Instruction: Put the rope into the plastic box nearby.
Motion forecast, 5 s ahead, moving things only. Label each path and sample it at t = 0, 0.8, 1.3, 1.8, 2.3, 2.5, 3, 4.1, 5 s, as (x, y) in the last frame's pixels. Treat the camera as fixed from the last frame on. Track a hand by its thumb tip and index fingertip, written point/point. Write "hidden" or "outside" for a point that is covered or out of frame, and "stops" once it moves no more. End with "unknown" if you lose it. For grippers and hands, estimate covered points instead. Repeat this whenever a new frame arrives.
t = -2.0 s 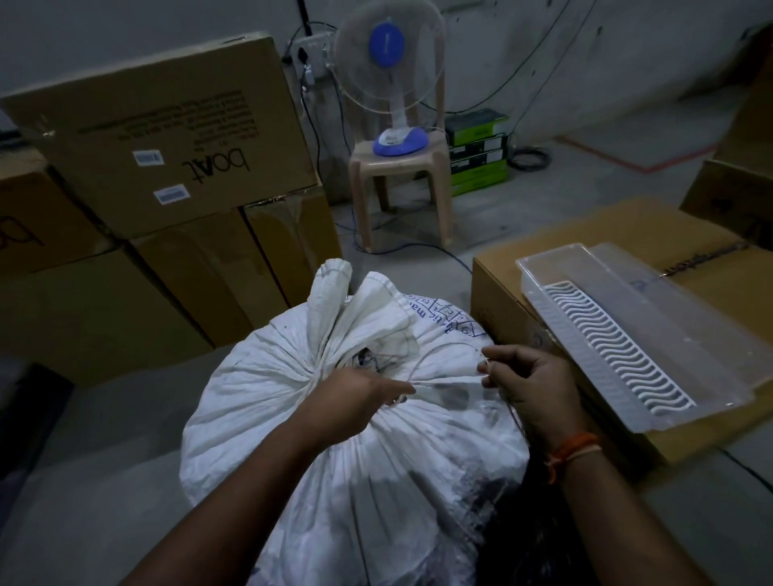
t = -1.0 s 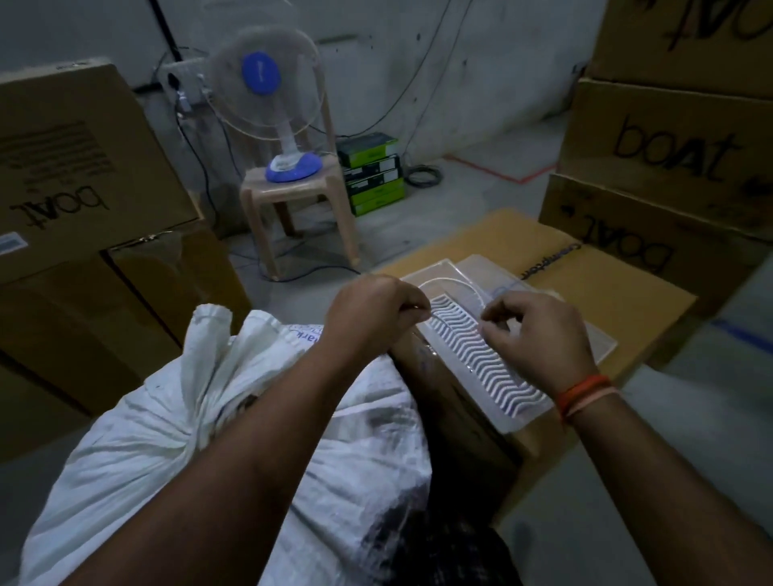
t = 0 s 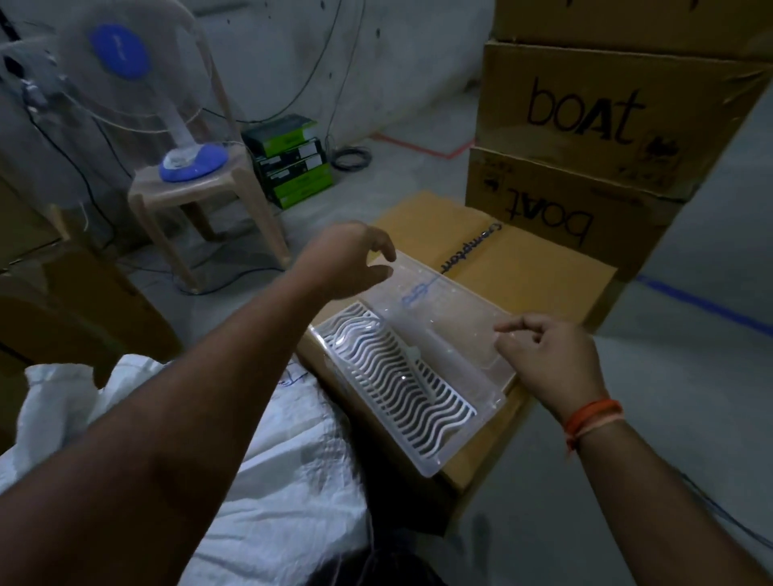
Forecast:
clear plastic box with wavy insert: (399, 381) (399, 381) (399, 381) (399, 381) (399, 381) (399, 381) (394, 374) (406, 360) (401, 358)
translucent plastic lid: (444, 314) (474, 319) (474, 292) (426, 302) (392, 352) (395, 355) (402, 363) (412, 344) (408, 345)
left hand: (390, 266)/(391, 254) (406, 291)/(414, 262) (410, 263)/(394, 235) (331, 246)/(338, 243) (308, 279)/(316, 267) (312, 283)/(320, 274) (330, 284)/(333, 274) (346, 268)/(347, 254) (309, 307)/(311, 299)
right hand: (496, 337)/(494, 335) (514, 359)/(522, 342) (535, 344)/(531, 328) (509, 375)/(532, 381) (399, 462)/(417, 448) (393, 459)/(410, 450) (448, 423)/(458, 409) (494, 358)/(495, 331) (453, 407)/(457, 398)

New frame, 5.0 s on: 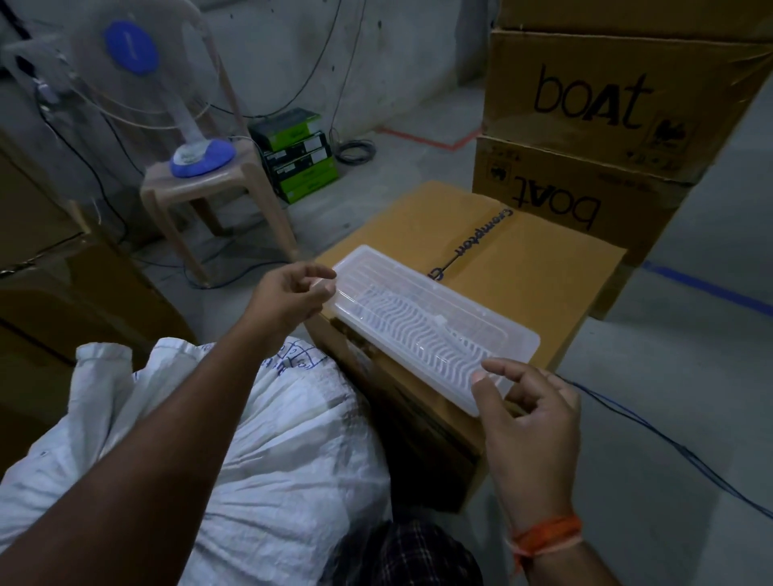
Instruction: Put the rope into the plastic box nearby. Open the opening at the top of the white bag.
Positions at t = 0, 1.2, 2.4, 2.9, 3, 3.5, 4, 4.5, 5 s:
clear plastic box with wavy insert: (417, 341) (417, 310) stops
translucent plastic lid: (425, 326) (413, 292) stops
large white woven bag: (248, 459) (248, 459) (260, 484) (255, 496) (253, 496) (257, 496) (256, 489) (264, 477) (252, 496)
left hand: (332, 290)/(334, 282) outside (87, 471)/(84, 454) outside outside outside outside outside outside
right hand: (476, 376)/(481, 367) (144, 565)/(117, 564) (142, 449)/(138, 428) (129, 515)/(118, 495) (122, 547)/(109, 525) outside outside outside (164, 581)/(163, 573)

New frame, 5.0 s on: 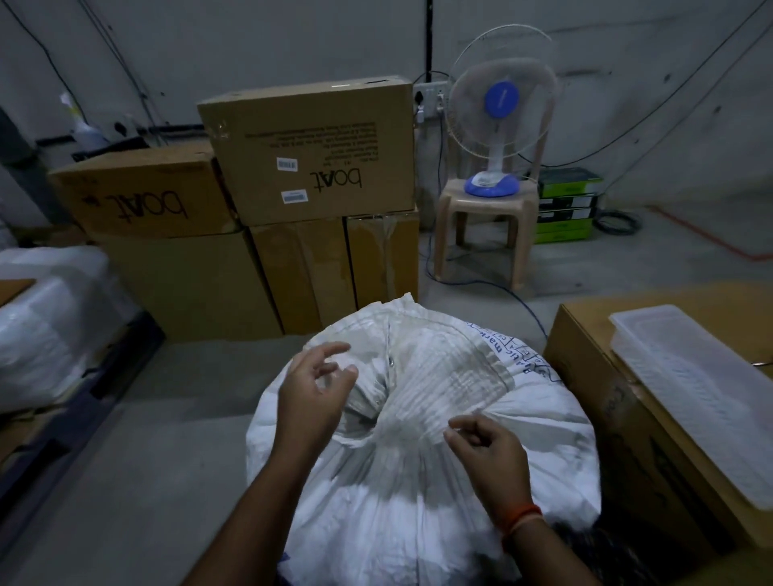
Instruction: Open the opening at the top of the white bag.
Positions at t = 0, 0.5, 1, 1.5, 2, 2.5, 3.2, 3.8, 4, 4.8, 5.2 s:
large white woven bag: (417, 447) (423, 420) (419, 396) (415, 400) (417, 427) (412, 470) (408, 474) (408, 464) (410, 452) (411, 459) (406, 445)
left hand: (351, 367)/(349, 348) (420, 360)/(421, 339) (379, 319)/(384, 307) (357, 348)/(364, 337) (330, 379)/(343, 367) (283, 509)/(291, 496) (287, 561)/(279, 555) (329, 414)/(326, 396) (329, 411)/(328, 394) (283, 414)/(279, 386) (319, 373)/(320, 352)
right hand: (446, 437)/(450, 431) (478, 362)/(482, 352) (435, 325)/(431, 312) (447, 335)/(443, 325) (478, 369)/(467, 359) (489, 507)/(482, 508) (460, 581)/(455, 579) (449, 393)/(451, 380) (449, 385)/(448, 364) (516, 491)/(519, 452) (501, 389)/(505, 384)

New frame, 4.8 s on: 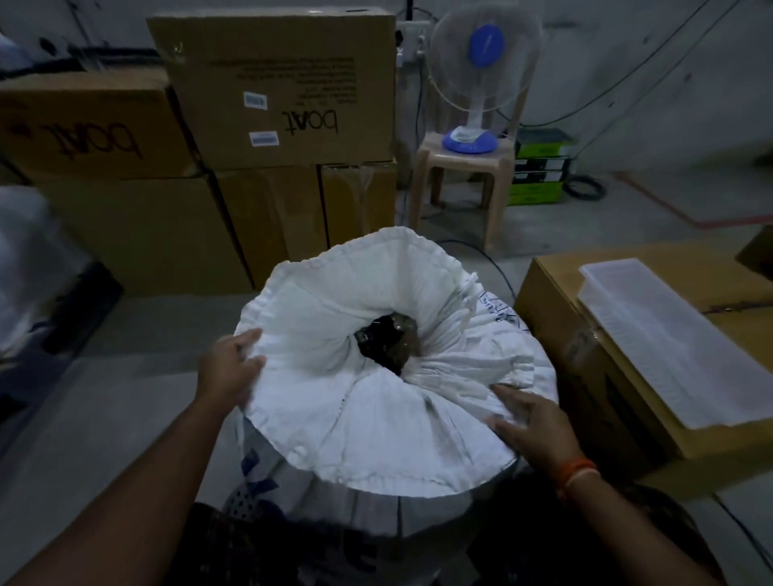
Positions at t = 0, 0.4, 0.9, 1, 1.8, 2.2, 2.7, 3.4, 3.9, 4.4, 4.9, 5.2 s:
large white woven bag: (393, 399) (389, 384) (393, 360) (395, 349) (398, 375) (398, 375) (398, 386) (399, 411) stops
left hand: (263, 360)/(258, 333) (300, 319)/(301, 298) (318, 303)/(326, 292) (302, 284)/(311, 271) (346, 308)/(350, 279) (373, 408)/(382, 349) (359, 381)/(363, 382) (274, 462)/(278, 471) (260, 382)/(297, 364) (287, 383)/(328, 363) (280, 388)/(313, 357) (282, 380)/(301, 346)
right hand: (488, 424)/(491, 391) (481, 331)/(484, 326) (428, 292)/(411, 277) (444, 275)/(431, 258) (498, 281)/(453, 251) (441, 367)/(403, 323) (415, 375)/(403, 368) (346, 529)/(352, 515) (455, 405)/(414, 370) (433, 396)/(428, 394) (463, 402)/(449, 395) (447, 392)/(433, 372)

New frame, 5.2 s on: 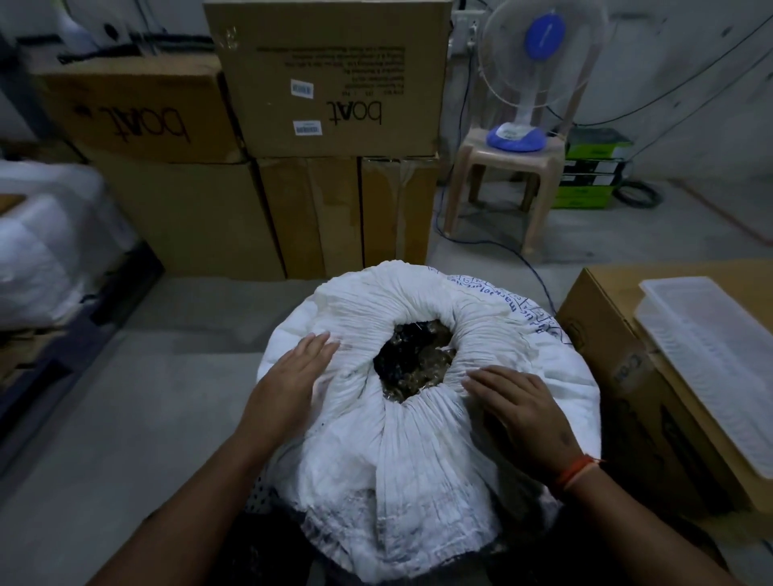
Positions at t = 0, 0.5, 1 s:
large white woven bag: (425, 411) (423, 410) (424, 383)
left hand: (312, 375)/(332, 342) (333, 404)/(342, 359) (383, 368)/(380, 330)
right hand: (484, 405)/(469, 382) (474, 409)/(467, 375) (447, 369)/(442, 347)

